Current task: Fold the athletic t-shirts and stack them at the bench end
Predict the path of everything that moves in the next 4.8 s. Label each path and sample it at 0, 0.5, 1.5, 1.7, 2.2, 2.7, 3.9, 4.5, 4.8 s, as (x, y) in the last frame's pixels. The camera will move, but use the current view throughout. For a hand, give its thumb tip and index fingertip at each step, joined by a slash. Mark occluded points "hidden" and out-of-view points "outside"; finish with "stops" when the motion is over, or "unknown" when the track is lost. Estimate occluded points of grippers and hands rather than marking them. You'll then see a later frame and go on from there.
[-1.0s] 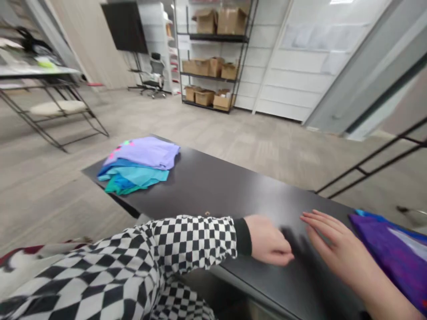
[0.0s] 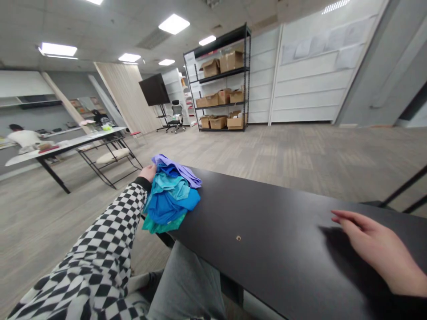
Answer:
blue marathon t-shirt: (167, 206) (171, 208) (268, 230) (273, 233) (276, 229) (278, 229) (278, 257) (282, 258) (286, 257)
right hand: (342, 219)/(334, 217) (336, 220)/(330, 218) (339, 215)/(328, 209) (330, 225)/(320, 208) (348, 214)/(344, 226) (319, 227)/(325, 238) (343, 222)/(336, 223) (316, 229)/(317, 234) (367, 226)/(364, 224)

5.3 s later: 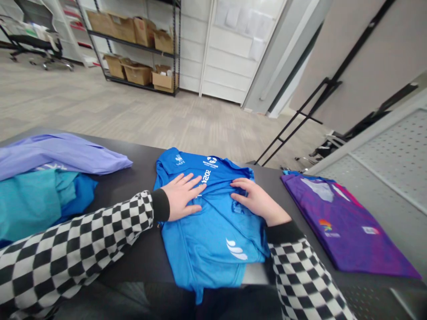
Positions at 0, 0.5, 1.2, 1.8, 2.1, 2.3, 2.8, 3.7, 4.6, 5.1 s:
blue marathon t-shirt: (210, 220) (201, 215) (203, 214) (206, 216) (206, 217) (204, 219) (207, 227) (207, 225) (207, 220) (207, 218)
left hand: (198, 201)/(206, 182) (172, 175)/(172, 163) (196, 227)/(201, 212) (194, 230)/(202, 216) (172, 231)/(184, 220) (141, 244)/(157, 233) (120, 270)/(142, 262) (181, 200)/(182, 181) (210, 177)/(207, 162) (226, 179)/(225, 163)
right hand: (234, 193)/(231, 186) (265, 188)/(265, 180) (231, 205)/(227, 204) (231, 207)/(231, 211) (260, 202)/(268, 212) (265, 209)/(262, 202) (272, 266)/(263, 249) (246, 209)/(245, 188) (230, 181)/(231, 167) (243, 186)/(246, 172)

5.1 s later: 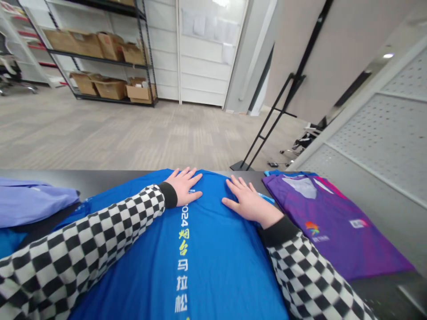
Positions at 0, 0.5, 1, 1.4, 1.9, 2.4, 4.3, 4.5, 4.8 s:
blue marathon t-shirt: (183, 244) (183, 241) (187, 236) (184, 236) (185, 236) (205, 247) (195, 244) (197, 244) (186, 251)
left hand: (202, 193)/(201, 174) (232, 195)/(226, 176) (239, 209)/(238, 188) (240, 211)/(240, 187) (240, 204)/(239, 184) (226, 213)/(232, 192) (94, 238)/(97, 211) (94, 234)/(97, 207) (93, 224)/(95, 205)
right hand: (220, 199)/(224, 180) (250, 186)/(247, 176) (250, 182)/(248, 188) (261, 187)/(260, 189) (257, 180)/(258, 179) (261, 183)/(257, 186) (257, 180)/(255, 181) (257, 182)/(254, 180) (251, 191)/(248, 185)

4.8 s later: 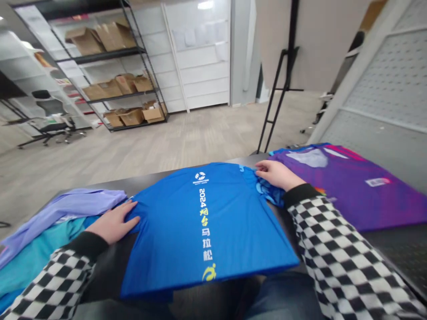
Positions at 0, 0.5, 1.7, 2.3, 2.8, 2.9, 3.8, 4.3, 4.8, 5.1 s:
left hand: (140, 212)/(139, 202) (171, 196)/(168, 182) (198, 187)/(191, 171) (199, 186)/(192, 170) unknown
right hand: (257, 172)/(254, 168) (232, 185)/(232, 171) (216, 184)/(216, 167) (215, 183)/(217, 166) (215, 183)/(218, 167) (215, 183)/(217, 167) (215, 182)/(218, 166) (241, 160)/(242, 152) (252, 175)/(252, 171) (250, 173)/(256, 167)

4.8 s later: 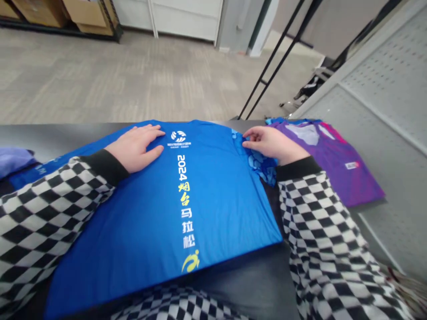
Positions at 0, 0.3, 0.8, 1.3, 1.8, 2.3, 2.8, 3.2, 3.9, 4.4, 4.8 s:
blue marathon t-shirt: (177, 203) (183, 196) (188, 194) (192, 193) (195, 199) (207, 202) (212, 202) (189, 195) (181, 207) (181, 203) (181, 203)
left hand: (163, 151)/(166, 136) (162, 149)/(166, 133) (160, 146)/(161, 131) (160, 147)/(166, 132) (161, 146)/(162, 133) (230, 153)/(224, 153) (215, 146)/(209, 149) (199, 125)/(199, 127) (209, 125)/(203, 130) (209, 120)/(209, 122) (197, 120)/(201, 121)
right hand: (244, 145)/(243, 140) (243, 142)/(248, 136) (243, 141)/(247, 134) (248, 135)/(249, 133) (265, 138)/(264, 140) (271, 145)/(266, 141) (264, 135)/(261, 134) (253, 133)/(252, 127) (233, 137)/(229, 135) (223, 154)/(215, 148) (222, 157)/(214, 144)

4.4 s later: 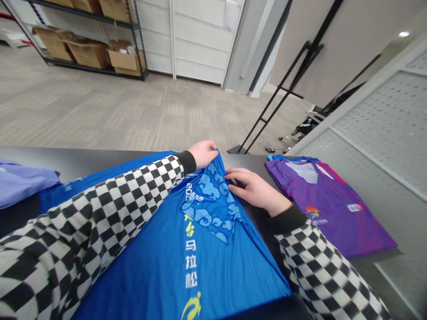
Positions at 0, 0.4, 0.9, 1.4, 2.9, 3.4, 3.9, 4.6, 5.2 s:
blue marathon t-shirt: (187, 236) (186, 235) (188, 235) (181, 237) (172, 238) (169, 239) (169, 238) (169, 239) (162, 246)
left hand: (217, 153)/(217, 155) (207, 152)/(209, 153) (219, 163)/(208, 164) (200, 204)/(178, 207) (166, 194)/(156, 202) (163, 204)/(154, 213) (164, 206)/(154, 213) (193, 216)/(200, 188) (191, 213)/(198, 185)
right hand: (229, 187)/(221, 180) (227, 189)/(220, 176) (227, 185)/(221, 174) (228, 155)/(218, 152) (219, 157)/(211, 150) (210, 159)/(210, 154) (211, 153)/(212, 159) (209, 151)/(214, 161) (253, 169)/(250, 162)

